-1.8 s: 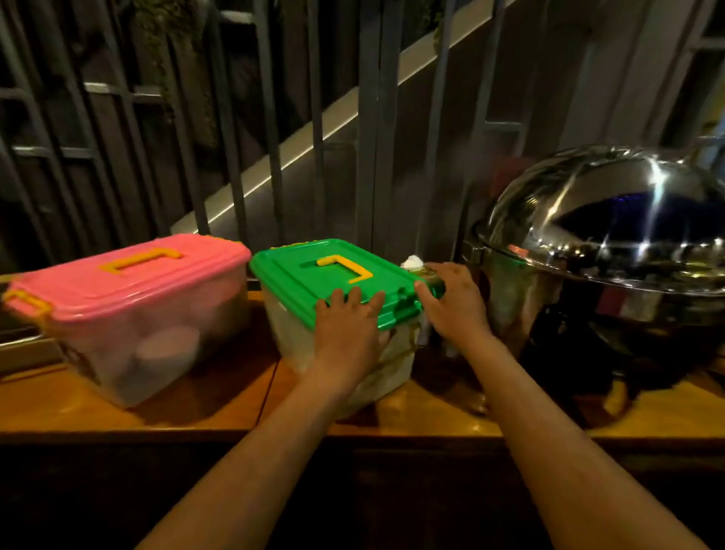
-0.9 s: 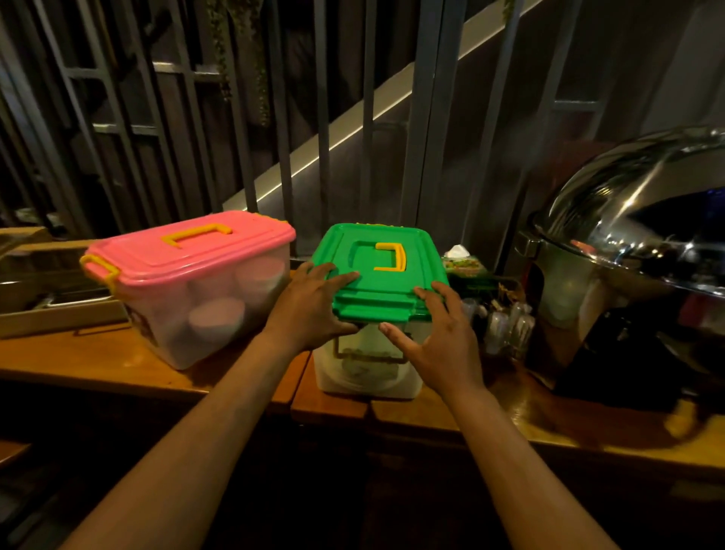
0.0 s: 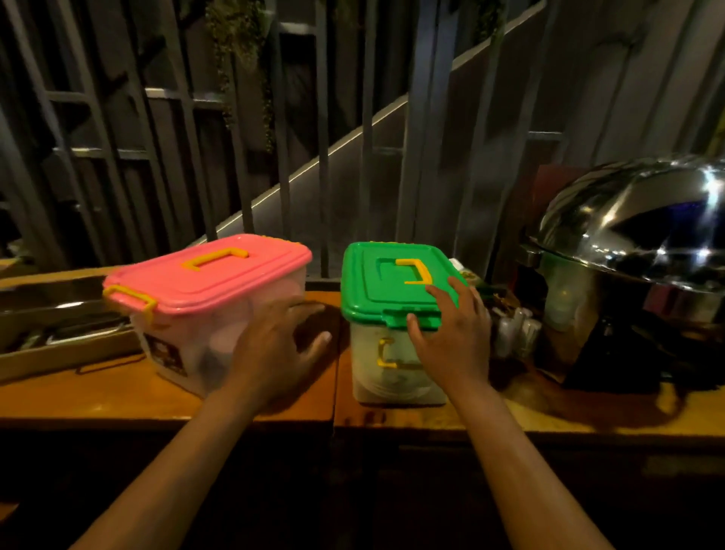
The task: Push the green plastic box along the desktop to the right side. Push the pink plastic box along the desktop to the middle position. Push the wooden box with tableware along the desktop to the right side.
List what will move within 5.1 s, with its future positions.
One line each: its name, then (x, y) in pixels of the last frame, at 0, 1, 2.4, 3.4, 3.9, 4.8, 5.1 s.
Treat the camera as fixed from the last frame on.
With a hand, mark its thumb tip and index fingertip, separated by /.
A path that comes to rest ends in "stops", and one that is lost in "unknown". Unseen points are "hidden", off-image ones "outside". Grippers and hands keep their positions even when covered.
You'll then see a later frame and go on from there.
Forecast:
green-lidded plastic box: (402, 315) (426, 306) stops
pink-lidded plastic box: (210, 304) (226, 305) (279, 310) (293, 313) stops
wooden box with chopsticks: (62, 327) (62, 327) (62, 327) (107, 312) (98, 318) (168, 332) (191, 333)
left hand: (325, 336)/(319, 308) (139, 271)/(136, 263) (203, 311)/(197, 290) outside outside (40, 318)/(47, 316) (71, 322)/(76, 322)
right hand: (408, 318)/(426, 291) (154, 318)/(181, 289) (272, 327)/(292, 297) (3, 322)/(10, 299) outside/(37, 300) (78, 355)/(109, 322) (119, 357)/(143, 321)

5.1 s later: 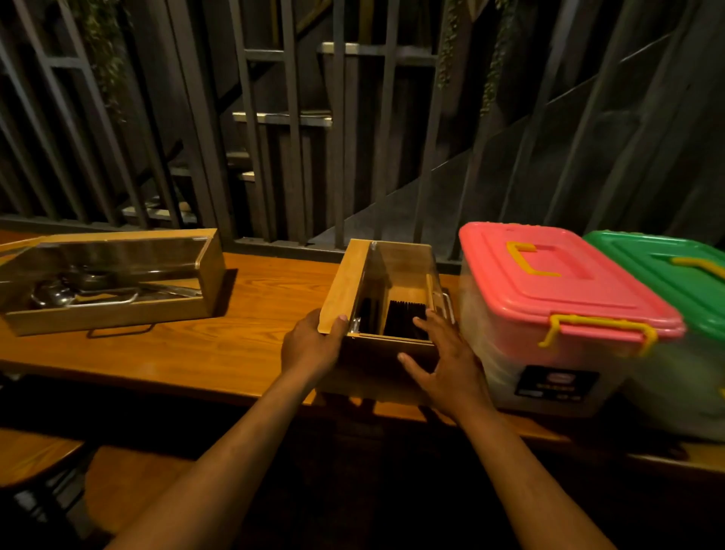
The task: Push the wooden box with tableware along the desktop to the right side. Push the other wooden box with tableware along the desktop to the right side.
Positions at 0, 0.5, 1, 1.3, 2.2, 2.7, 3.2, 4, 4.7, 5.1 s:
wooden box with chopsticks: (383, 318) (394, 318) (433, 309) stops
wooden box with spoons: (113, 281) (113, 281) (113, 281) (113, 281) (144, 278) (125, 287) (145, 294) (264, 307) (301, 307) (339, 312)
left hand: (343, 311)/(330, 308) (356, 316)/(342, 313) (191, 334)/(182, 303) (27, 333)/(14, 294) (5, 263)/(9, 251) outside/(6, 266) (24, 268)/(46, 268) (164, 291)/(172, 284) (207, 294)/(210, 287) (115, 298)/(117, 270)
right hand: (403, 355)/(416, 316) (421, 355)/(433, 316) (276, 338)/(294, 296) (112, 328)/(138, 289) (47, 287)/(75, 262) (8, 277)/(53, 262) (20, 304)/(66, 273) (181, 331)/(220, 293) (237, 333)/(271, 294) (147, 296)/(171, 271)

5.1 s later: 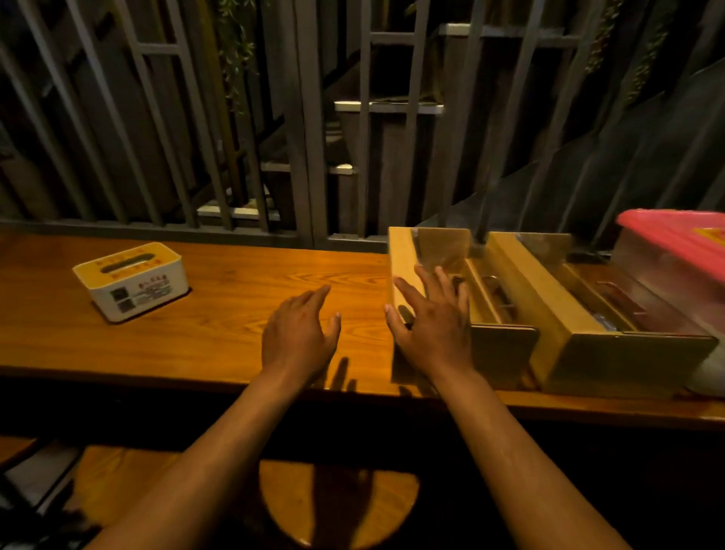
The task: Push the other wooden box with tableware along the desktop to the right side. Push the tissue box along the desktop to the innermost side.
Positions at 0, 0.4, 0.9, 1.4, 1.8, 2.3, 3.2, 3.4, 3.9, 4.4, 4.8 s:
white tissue box with orange top: (133, 281) (133, 281) (133, 278) (169, 290) (259, 310) (329, 314) (342, 254) (344, 246) (345, 242) (345, 238) (345, 234)
left hand: (338, 307)/(325, 277) (117, 308)/(106, 279) (86, 266)/(72, 255) (139, 280)/(138, 272) (228, 301)/(220, 288) (299, 324)/(301, 298) (318, 266)/(323, 243) (324, 263)/(326, 236) (326, 262)/(329, 235) (333, 262)/(335, 234) (332, 260)/(334, 229)
right hand: (388, 304)/(395, 275) (192, 300)/(204, 273) (125, 305)/(139, 278) (144, 312)/(163, 274) (217, 331)/(248, 299) (325, 332)/(336, 318) (358, 278)/(355, 255) (358, 272)/(355, 243) (358, 269)/(354, 234) stops

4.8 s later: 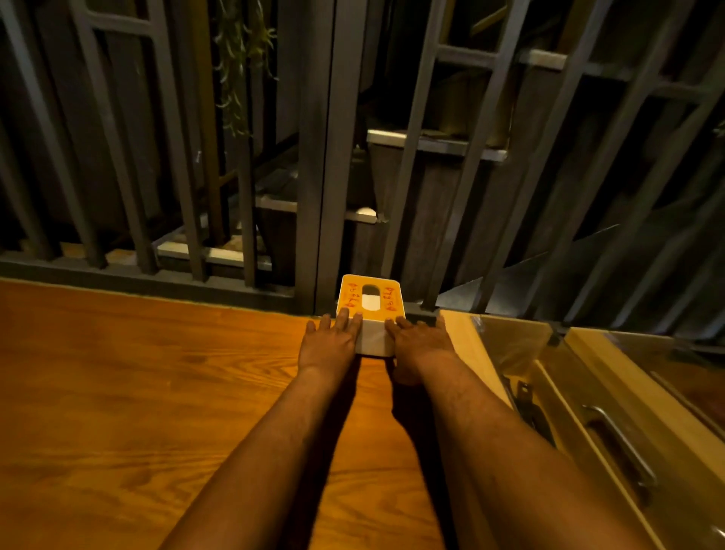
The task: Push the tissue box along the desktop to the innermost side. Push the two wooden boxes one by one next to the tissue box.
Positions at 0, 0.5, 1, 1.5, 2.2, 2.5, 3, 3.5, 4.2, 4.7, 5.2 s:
wooden box with chopsticks: (657, 403) (657, 403) (657, 403) (657, 403) (657, 403) (657, 403) (657, 403) (657, 403) (598, 425) (588, 392) (599, 386)
wooden box with spoons: (544, 420) (544, 420) (510, 436) (489, 411) (472, 370) (468, 365) (477, 372) stops
left hand: (352, 352)/(357, 306) (498, 457)/(497, 408) outside/(555, 489) (552, 524)/(509, 430) (501, 435)/(473, 370) (488, 422)/(464, 360) (490, 430)/(469, 371) outside outside outside/(672, 409) (690, 446)/(650, 385)
right hand: (397, 372)/(387, 316) (579, 519)/(578, 429) outside/(612, 465) (576, 533)/(570, 417) (523, 452)/(525, 365) (513, 439)/(518, 356) (526, 455)/(540, 380) outside outside outside/(709, 401) (698, 458)/(687, 381)

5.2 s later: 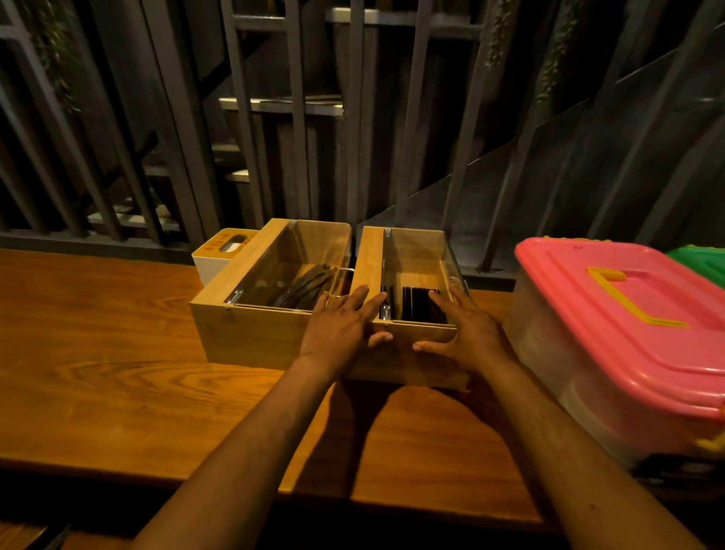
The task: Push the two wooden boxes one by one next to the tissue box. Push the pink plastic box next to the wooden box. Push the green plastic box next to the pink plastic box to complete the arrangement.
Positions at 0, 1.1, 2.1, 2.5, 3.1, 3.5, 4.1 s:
green-lidded plastic box: (702, 263) (702, 263) (702, 263) (702, 263) (702, 263) (702, 263) outside
pink-lidded plastic box: (623, 346) (587, 341) (536, 308) (530, 290) (541, 286) (554, 288) (554, 288)
left hand: (389, 331)/(381, 290) outside/(701, 359) (648, 350)/(573, 280) (596, 312)/(547, 256) (586, 301)/(538, 251) (660, 349)/(655, 296) outside
right hand: (415, 345)/(433, 289) outside (635, 359)/(625, 288) (599, 323)/(596, 262) (594, 315)/(602, 257) outside/(713, 299) outside

